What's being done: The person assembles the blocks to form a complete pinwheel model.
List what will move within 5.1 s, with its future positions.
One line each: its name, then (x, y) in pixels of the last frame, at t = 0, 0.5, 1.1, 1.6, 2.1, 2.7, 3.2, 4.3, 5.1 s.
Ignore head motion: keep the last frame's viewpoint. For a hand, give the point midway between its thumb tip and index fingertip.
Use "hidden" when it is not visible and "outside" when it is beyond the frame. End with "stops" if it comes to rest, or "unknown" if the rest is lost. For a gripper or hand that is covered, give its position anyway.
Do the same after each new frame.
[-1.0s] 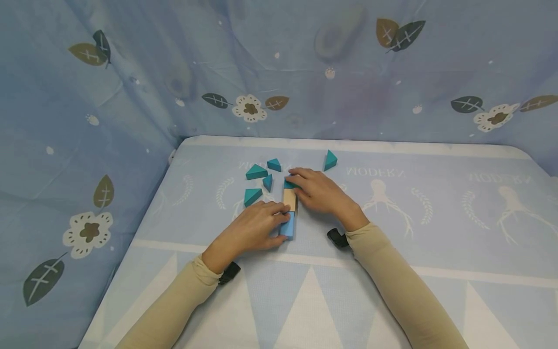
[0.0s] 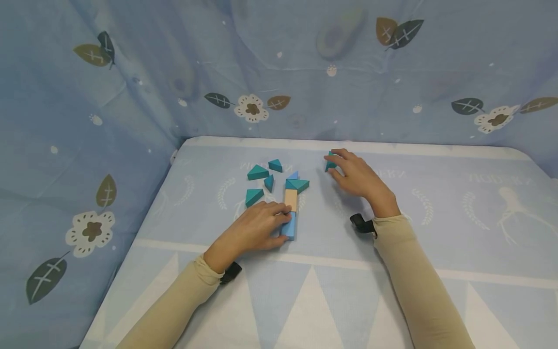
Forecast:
large teal triangular block: (330, 162) (331, 161) (330, 160) (328, 159) (324, 160) (315, 162) (310, 162) (303, 161) hidden
right hand: (325, 165) (331, 167) (328, 168) (327, 168) (322, 170) (313, 172) (307, 172) (298, 173) unknown

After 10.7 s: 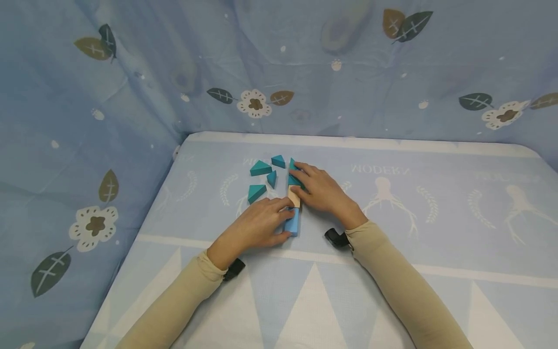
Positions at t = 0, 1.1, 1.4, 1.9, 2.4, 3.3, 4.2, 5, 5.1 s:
small teal triangular block: (271, 179) (272, 178) (272, 179) (271, 189) (270, 198) stops
left hand: (291, 225) (273, 179) (274, 182) (271, 193) (268, 181) (259, 174) (282, 167) (282, 172) (282, 173)
right hand: (288, 179) (282, 209) stops

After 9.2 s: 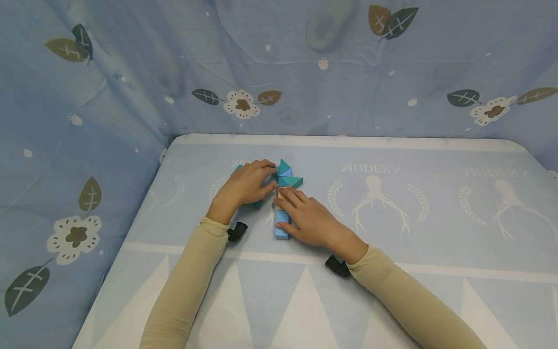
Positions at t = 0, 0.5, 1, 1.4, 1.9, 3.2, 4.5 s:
large teal triangular block: (239, 168) (239, 168) (239, 168) (239, 168) (249, 174) (248, 174) (260, 176)
left hand: (275, 178) (276, 178) (276, 178) (276, 179) (259, 173) (240, 172) (254, 175)

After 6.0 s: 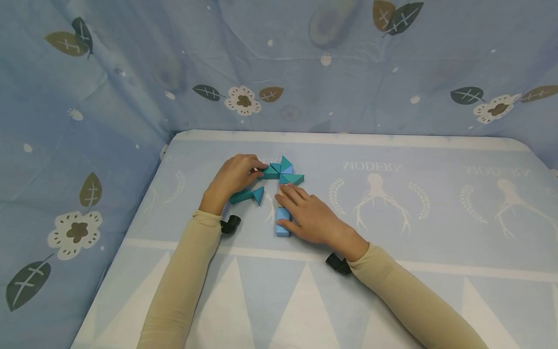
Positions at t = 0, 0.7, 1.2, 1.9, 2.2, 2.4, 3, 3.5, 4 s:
left hand: (263, 171) (263, 170) (264, 170) (265, 170) (265, 170) (264, 169) (259, 193) stops

